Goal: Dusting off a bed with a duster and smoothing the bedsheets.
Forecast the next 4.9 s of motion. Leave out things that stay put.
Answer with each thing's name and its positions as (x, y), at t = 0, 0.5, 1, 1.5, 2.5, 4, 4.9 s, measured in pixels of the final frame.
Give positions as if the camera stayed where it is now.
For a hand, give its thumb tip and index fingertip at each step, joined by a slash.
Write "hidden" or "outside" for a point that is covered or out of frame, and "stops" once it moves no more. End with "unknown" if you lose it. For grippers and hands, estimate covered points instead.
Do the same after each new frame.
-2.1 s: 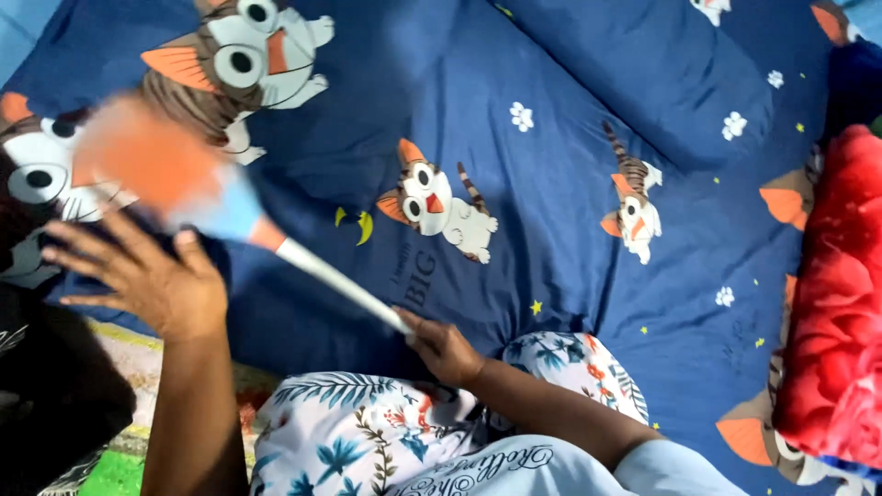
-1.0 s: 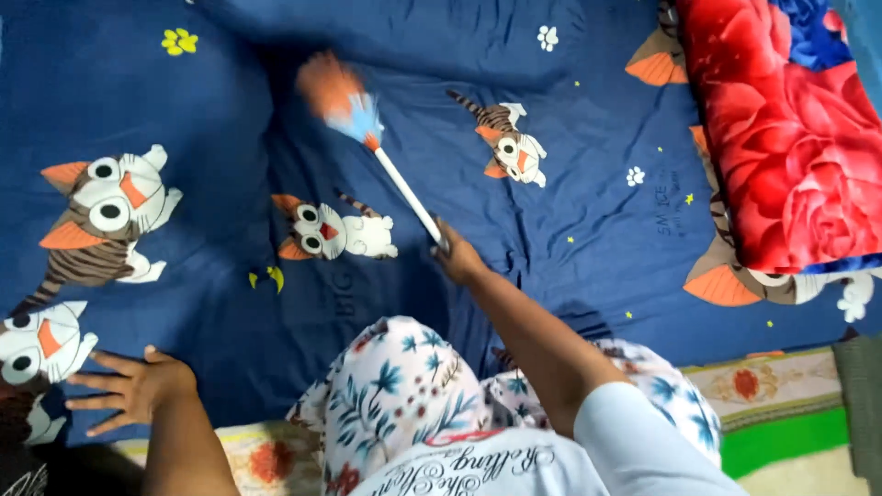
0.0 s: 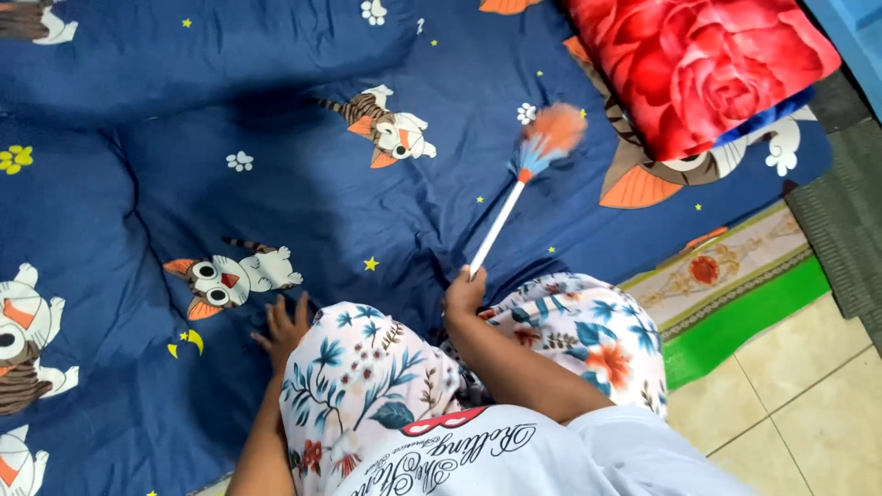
orange and blue duster with white handle: (518, 189) (583, 177) (472, 40) (528, 125) (628, 216) (813, 101) (675, 25)
left hand: (320, 329)/(311, 309) (317, 328)/(306, 300) (299, 243)/(288, 237) (433, 214)/(428, 169) (506, 236)/(485, 208) (576, 266)/(568, 235) (573, 251)/(568, 209)
right hand: (466, 265)/(466, 272) (502, 239)/(498, 243) (450, 108)/(445, 126) (467, 183)/(462, 192) (625, 310)/(627, 313) (703, 171)/(708, 178) (635, 118)/(656, 98)

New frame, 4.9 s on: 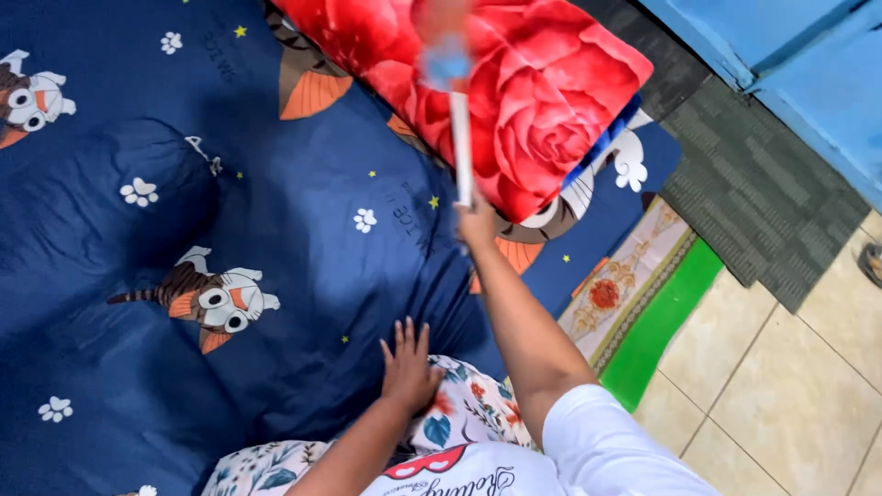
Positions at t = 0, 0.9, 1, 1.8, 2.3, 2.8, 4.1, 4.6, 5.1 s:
orange and blue duster with white handle: (459, 105) (464, 21) (490, 8) (226, 85) (98, 33) outside outside outside (130, 32)
left hand: (441, 369)/(422, 324) (330, 253)/(271, 223) (330, 253)/(274, 223) (327, 254)/(280, 223) (91, 231)/outside (71, 249)/outside (103, 186)/(37, 157) (161, 136)/(110, 127) (149, 137)/(98, 128)
right hand: (458, 205)/(472, 177) (417, 96)/(429, 80) (422, 89)/(450, 78) (307, 171)/(292, 136) (158, 163)/(137, 116) (55, 168)/(51, 145) (172, 55)/(175, 39) (211, 50)/(211, 36) (177, 95)/(169, 75)

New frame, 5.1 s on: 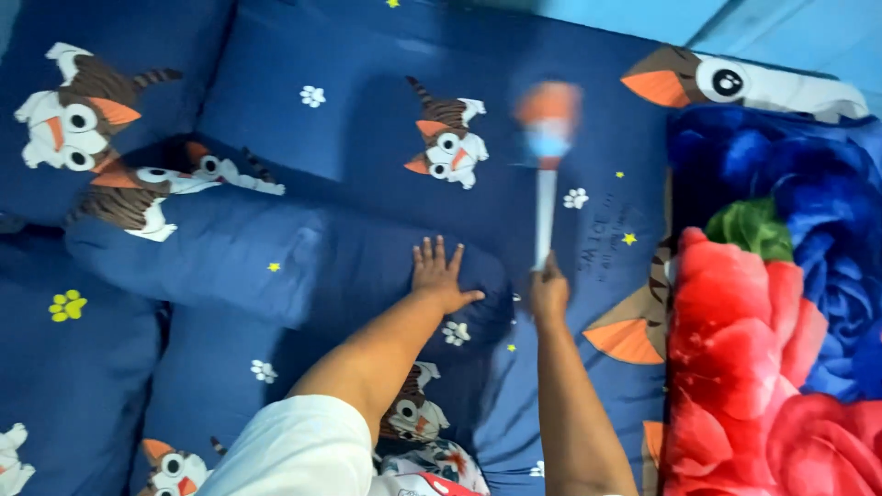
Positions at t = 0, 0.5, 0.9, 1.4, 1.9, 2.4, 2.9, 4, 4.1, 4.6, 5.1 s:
orange and blue duster with white handle: (547, 179) (290, 93) (484, 89) (519, 129) (542, 130) (542, 130) (542, 130) (542, 130) (542, 130) (556, 131) (594, 191)
left hand: (482, 296)/(458, 243) (359, 237)/(342, 200) (361, 237)/(345, 206) (361, 226)/(345, 200) (361, 210)/(346, 187) (368, 191)/(365, 191) (390, 172)/(374, 147) (404, 139)/(392, 113) (407, 139)/(393, 113) (406, 146)/(393, 117) (398, 255)/(392, 221)
right hand: (529, 270)/(539, 246) (339, 196)/(343, 163) (451, 176)/(469, 156) (481, 224)/(501, 197) (450, 196)/(468, 176) (446, 185)/(452, 181) (424, 160)/(449, 132) unknown

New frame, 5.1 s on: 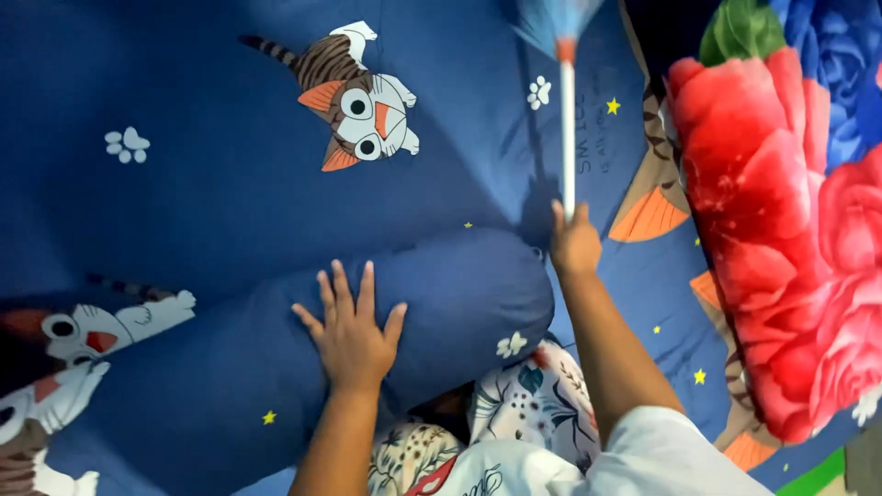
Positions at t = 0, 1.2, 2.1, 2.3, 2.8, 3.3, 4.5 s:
orange and blue duster with white handle: (566, 74) (537, 77) (562, 302) (624, 332) (674, 425) (656, 451) outside
left hand: (403, 303)/(365, 264) (369, 269)/(352, 241) (413, 336)/(376, 312) (485, 435)/(445, 412) outside outside outside
right hand: (548, 200)/(568, 207) (528, 229)/(542, 214) (573, 425)/(578, 416) (599, 469)/(596, 461) outside outside outside

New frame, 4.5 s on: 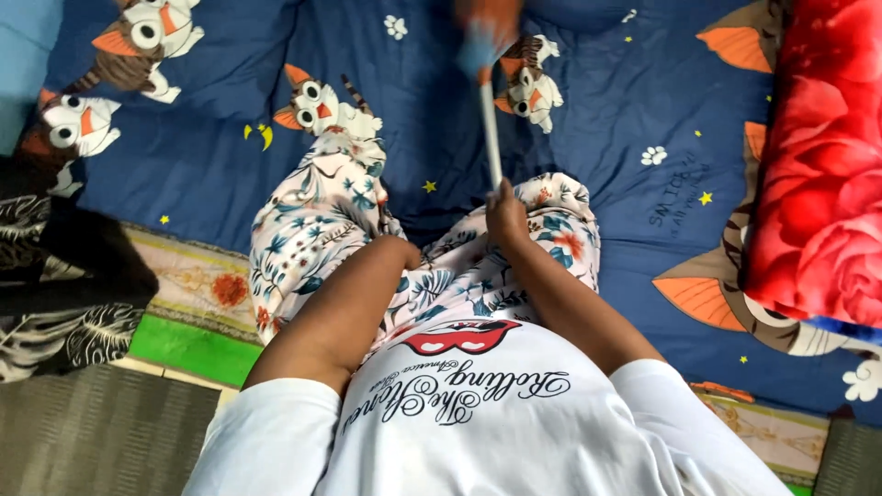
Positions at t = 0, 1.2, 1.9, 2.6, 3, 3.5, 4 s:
orange and blue duster with white handle: (487, 91) (588, 123) (702, 222) (690, 280) (679, 226) (720, 190) (708, 130)
left hand: (407, 257)/(424, 222) (438, 250)/(437, 214) (441, 252)/(450, 200) (435, 223)/(445, 204) (480, 202)/(487, 156) (527, 215)/(535, 169) (502, 200)/(520, 144)
right hand: (492, 197)/(501, 178) (566, 204)/(559, 207) (618, 289)/(632, 280) (614, 346)/(636, 342) (624, 320)/(638, 316) (642, 265)/(658, 259) (641, 219)/(666, 201)

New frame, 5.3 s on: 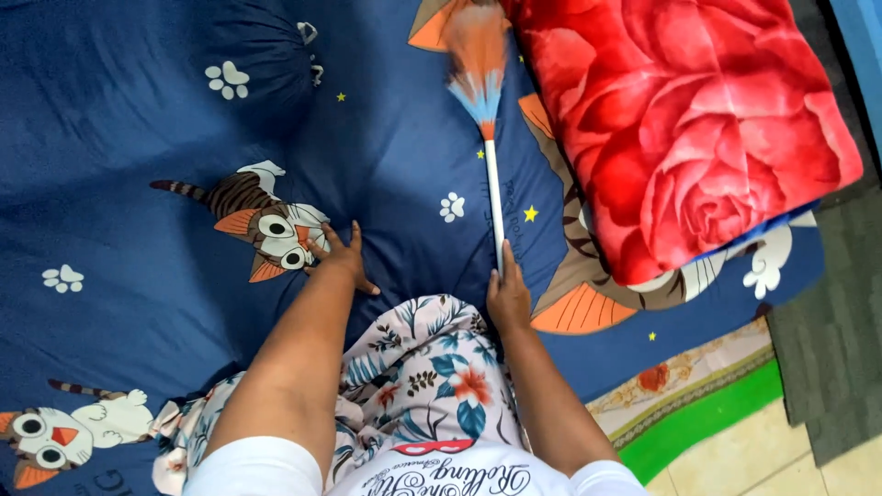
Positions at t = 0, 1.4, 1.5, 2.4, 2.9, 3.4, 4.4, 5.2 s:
orange and blue duster with white handle: (489, 146) (465, 69) (460, 63) (522, 190) (549, 295) (555, 293) (162, 267) (19, 422)
left hand: (377, 291)/(354, 219) (414, 152)/(374, 80) (412, 152)/(372, 82) (421, 237)/(404, 183) (374, 349)/(349, 302) (310, 360)/(279, 321) (264, 323)/(235, 302) (139, 423)/(51, 403)
right hand: (494, 269)/(510, 238) (492, 174)/(492, 174) (482, 171)/(482, 171) (517, 306)/(516, 306) (550, 402)/(549, 397) (553, 405)/(553, 398) (299, 392)/(293, 358) (179, 444)/(159, 412)

